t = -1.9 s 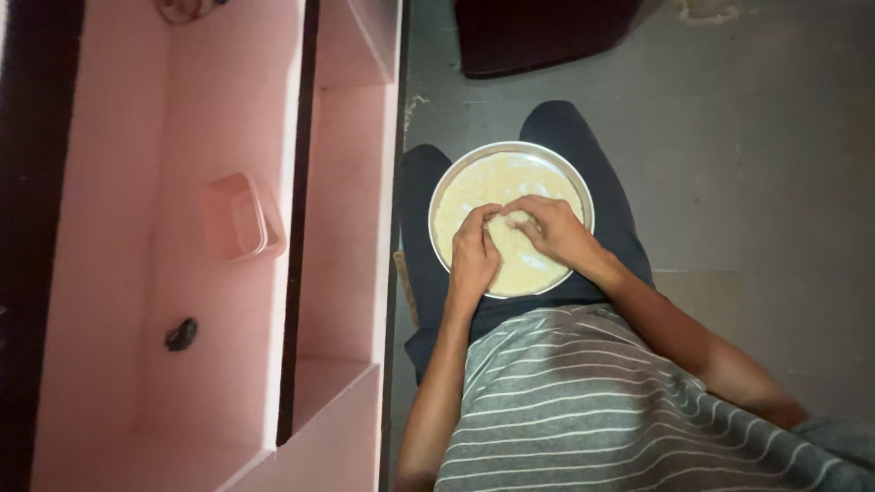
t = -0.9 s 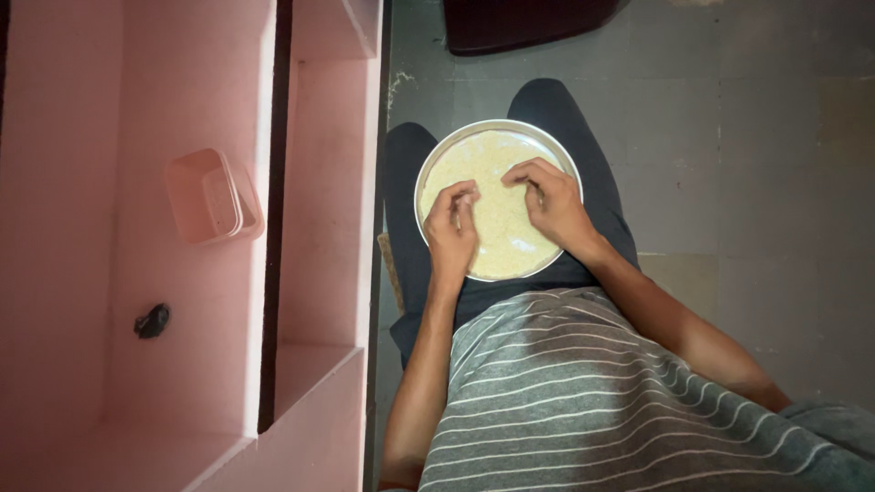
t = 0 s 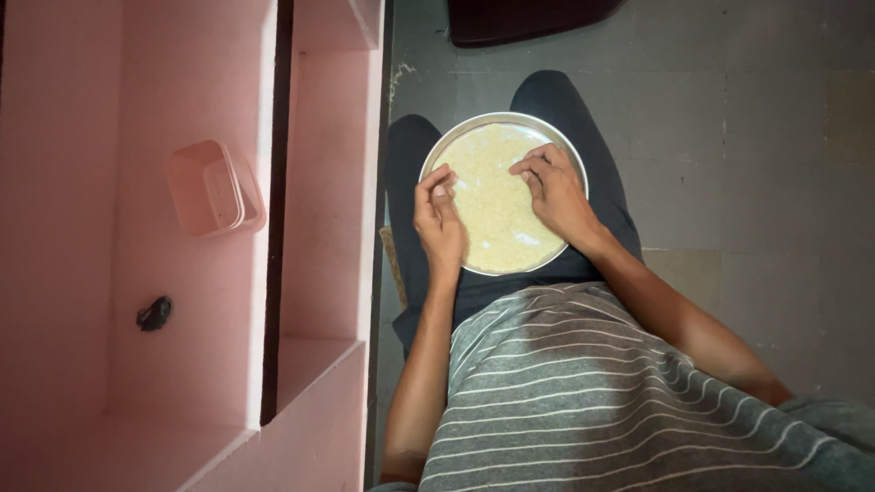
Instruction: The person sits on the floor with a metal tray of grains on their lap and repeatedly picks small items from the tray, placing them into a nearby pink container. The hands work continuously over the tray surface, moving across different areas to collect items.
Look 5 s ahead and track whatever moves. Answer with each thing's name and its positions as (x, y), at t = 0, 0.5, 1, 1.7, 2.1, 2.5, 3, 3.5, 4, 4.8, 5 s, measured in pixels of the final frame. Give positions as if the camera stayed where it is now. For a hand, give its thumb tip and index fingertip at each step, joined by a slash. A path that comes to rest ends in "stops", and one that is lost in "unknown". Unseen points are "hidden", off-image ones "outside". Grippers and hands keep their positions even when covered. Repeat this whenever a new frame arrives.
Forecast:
left hand: (441, 186)/(445, 169) (449, 188)/(457, 175) (451, 187)/(457, 174) (455, 185)/(457, 173) (459, 184)/(456, 173) (480, 188)/(473, 175) (500, 199)/(496, 186) (495, 200)/(495, 188) stops
right hand: (524, 176)/(513, 172) (518, 183)/(510, 179) (510, 188)/(503, 182) (507, 190)/(507, 182) (504, 190)/(506, 181) (501, 191)/(502, 182) (501, 196)/(500, 190) stops

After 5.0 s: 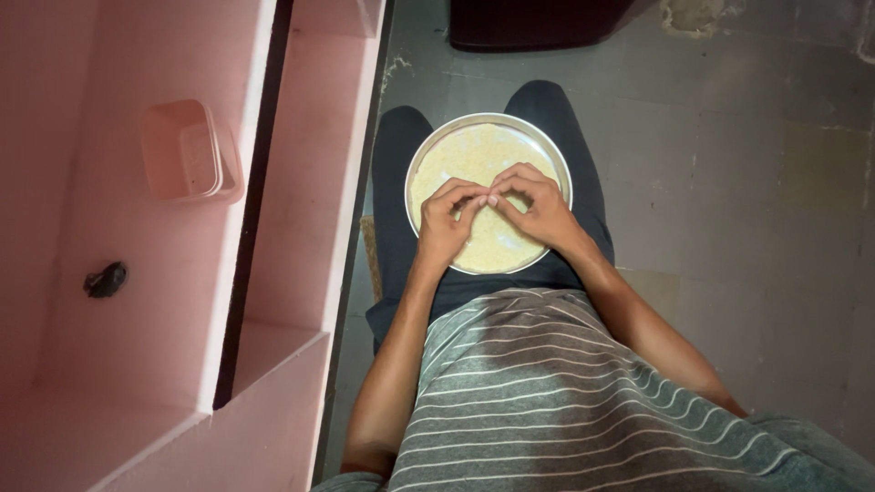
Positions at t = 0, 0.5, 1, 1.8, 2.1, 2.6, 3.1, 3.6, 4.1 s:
left hand: (485, 199)/(487, 190) (486, 199)/(485, 189) (487, 200)/(485, 189) (485, 198)/(485, 186) (486, 199)/(485, 185) (485, 200)/(482, 185) (480, 198)/(481, 182) (457, 192)/(467, 175) (454, 190)/(465, 175)
right hand: (489, 202)/(492, 194) (490, 202)/(492, 193) (490, 202)/(493, 193) (493, 198)/(495, 188) (494, 198)/(494, 189) (492, 200)/(494, 192) (496, 199)/(499, 190) (481, 239)/(474, 200) (498, 199)/(489, 187)

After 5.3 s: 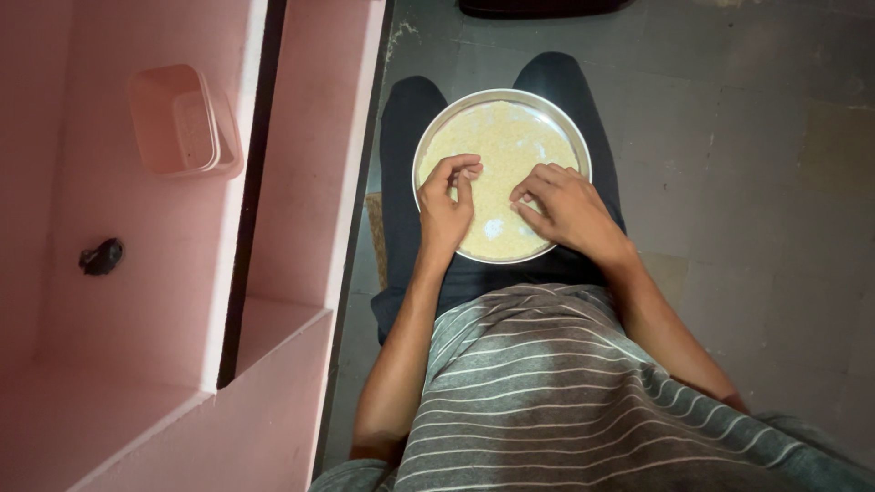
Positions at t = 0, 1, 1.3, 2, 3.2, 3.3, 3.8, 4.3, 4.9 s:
left hand: (467, 169)/(474, 158) (508, 196)/(499, 180) (505, 198)/(505, 184) (490, 174)/(484, 169) (446, 166)/(440, 158) (406, 152)/(400, 150) (188, 138)/(183, 136) (173, 129)/(168, 127) (488, 227)/(481, 168)
right hand: (519, 207)/(516, 198) (518, 191)/(512, 191) (517, 193)/(511, 190) (512, 178)/(516, 168) (510, 185)/(512, 167) (506, 192)/(518, 179) (519, 179)/(515, 172) (519, 175)/(516, 167) (494, 233)/(509, 161)

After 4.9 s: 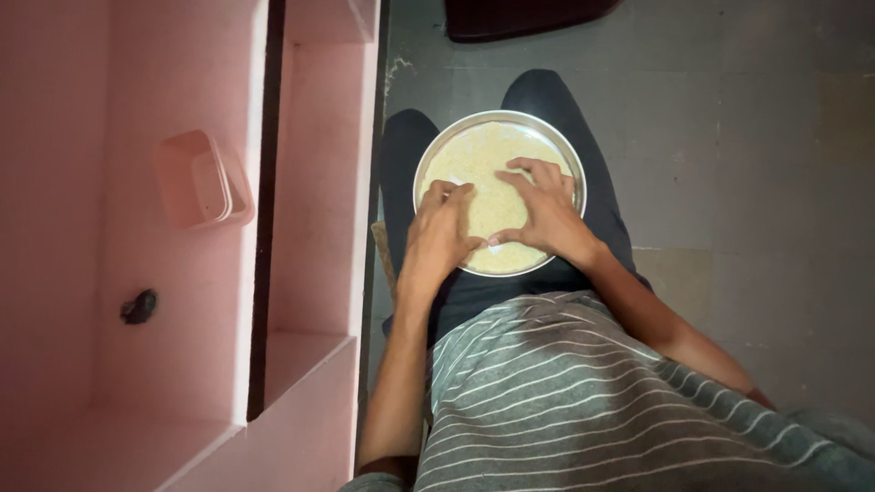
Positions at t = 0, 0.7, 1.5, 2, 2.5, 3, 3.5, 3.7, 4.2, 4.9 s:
left hand: (483, 242)/(470, 186) (496, 201)/(496, 189) (476, 195)/(475, 185) (476, 193)/(473, 186) (489, 201)/(485, 188) (493, 206)/(491, 191) (495, 202)/(490, 192) (495, 201)/(491, 195) (497, 205)/(497, 199) (490, 199)/(488, 195)
right hand: (491, 247)/(498, 177) (517, 192)/(508, 177) (498, 221)/(499, 204) (500, 217)/(499, 205) (500, 204)/(501, 193) (506, 202)/(505, 193) (502, 198)/(504, 190) (500, 203)/(502, 195) (501, 208)/(504, 196) (505, 194)/(501, 187)

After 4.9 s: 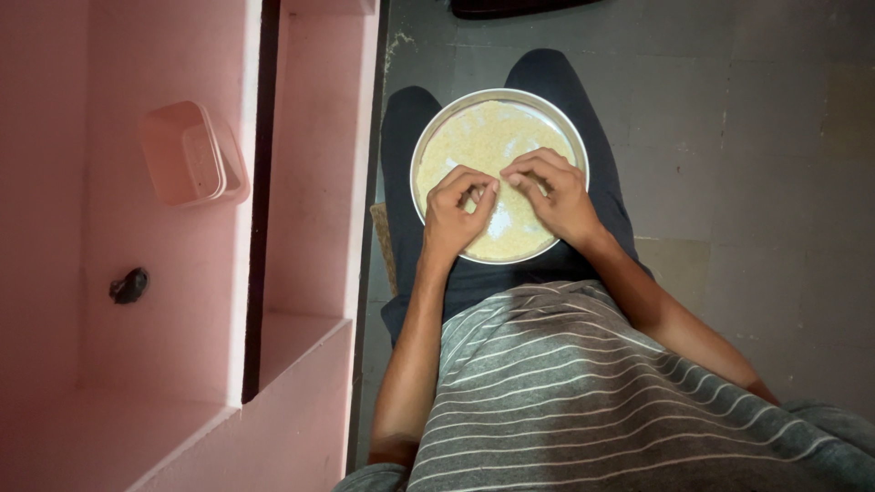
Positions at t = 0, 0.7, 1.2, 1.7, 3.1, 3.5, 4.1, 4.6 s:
left hand: (496, 187)/(493, 181) (495, 187)/(493, 179) (496, 188)/(492, 180) (497, 185)/(491, 179) (501, 192)/(498, 181) (499, 190)/(495, 179) (490, 186)/(483, 178) (172, 154)/(169, 150)

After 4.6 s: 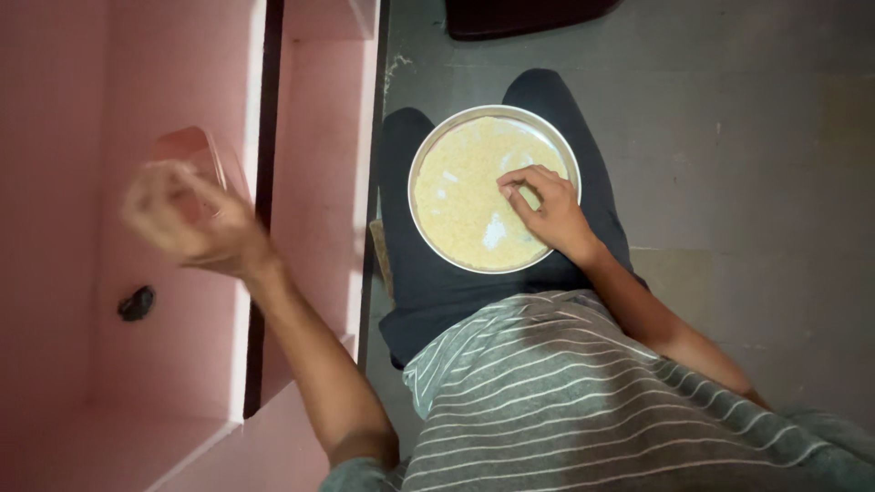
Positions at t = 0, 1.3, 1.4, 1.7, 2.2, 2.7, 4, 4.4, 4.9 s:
left hand: (176, 170)/(173, 166) (466, 192)/(488, 175) (460, 188)/(482, 164) (456, 196)/(479, 168) (457, 196)/(463, 152) stops
right hand: (505, 192)/(503, 182) (492, 224)/(495, 175) (488, 242)/(491, 174) (491, 227)/(486, 199) (499, 191)/(496, 181) (512, 197)/(479, 186) (508, 238)/(503, 213) stops

